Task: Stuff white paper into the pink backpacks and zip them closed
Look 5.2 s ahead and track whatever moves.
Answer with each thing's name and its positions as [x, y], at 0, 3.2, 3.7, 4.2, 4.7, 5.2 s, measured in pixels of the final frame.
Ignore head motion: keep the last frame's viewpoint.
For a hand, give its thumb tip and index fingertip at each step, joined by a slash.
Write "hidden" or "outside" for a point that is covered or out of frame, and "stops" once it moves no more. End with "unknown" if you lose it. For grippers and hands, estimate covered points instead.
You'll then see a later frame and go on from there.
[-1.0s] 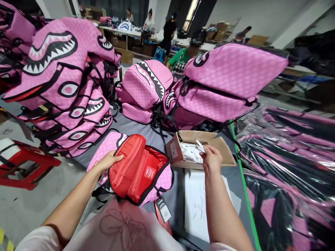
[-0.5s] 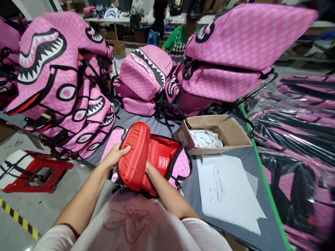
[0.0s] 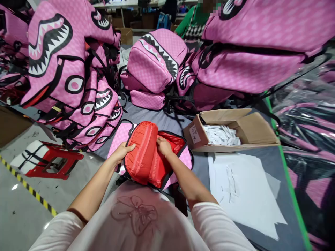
pink shark-mouth backpack with red lining: [148, 156] [175, 166] [170, 170] [155, 165] [137, 159] [134, 155]
sheet of white paper: [242, 190] [242, 190] [259, 199] [280, 210] [175, 171] [165, 169]
left hand: [137, 145]/[138, 144] [161, 148]/[153, 146] [153, 150]/[150, 148] [151, 150]/[148, 147] [142, 148]/[143, 145] [133, 146]/[137, 143]

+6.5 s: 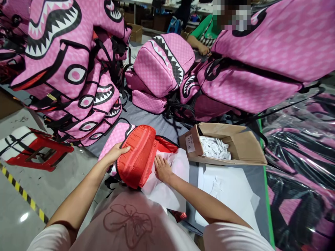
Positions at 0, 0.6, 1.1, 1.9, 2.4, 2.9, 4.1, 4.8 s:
sheet of white paper: [167, 178] [168, 173] [168, 174] [165, 174] [166, 169] [164, 167] [161, 165] [163, 168]
left hand: [132, 148]/[132, 145] [131, 148]/[131, 145] [131, 148]/[132, 145] [131, 148]/[131, 145] [132, 148]/[132, 145] [131, 148]/[131, 145] [125, 146]/[124, 143] [134, 167]/[137, 155]
right hand: [155, 172]/[154, 159] [154, 175]/[153, 160] [155, 173]/[155, 159] [165, 148]/[164, 146] [153, 167]/[155, 154] [145, 169]/[141, 156] [146, 167]/[144, 155] [151, 166]/[151, 160]

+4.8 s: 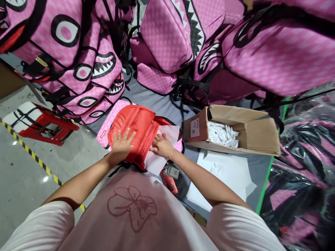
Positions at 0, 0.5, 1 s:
sheet of white paper: [162, 147] [169, 142] [169, 142]
right hand: [151, 146]/[152, 141] [168, 154]/[166, 148] [166, 162]/[168, 157]

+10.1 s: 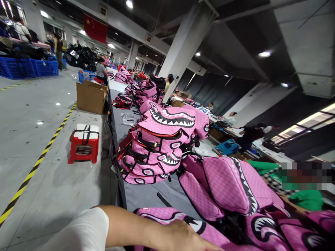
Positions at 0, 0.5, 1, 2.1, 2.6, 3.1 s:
pink shark-mouth backpack with red lining: [181, 230] [198, 238] [194, 232] [204, 239] [203, 239] [210, 242]
left hand: outside/[215, 244] [225, 232]/[213, 226] [211, 203]/[198, 205] outside/[244, 237] [246, 232]/[232, 216] [246, 250]/[227, 230]

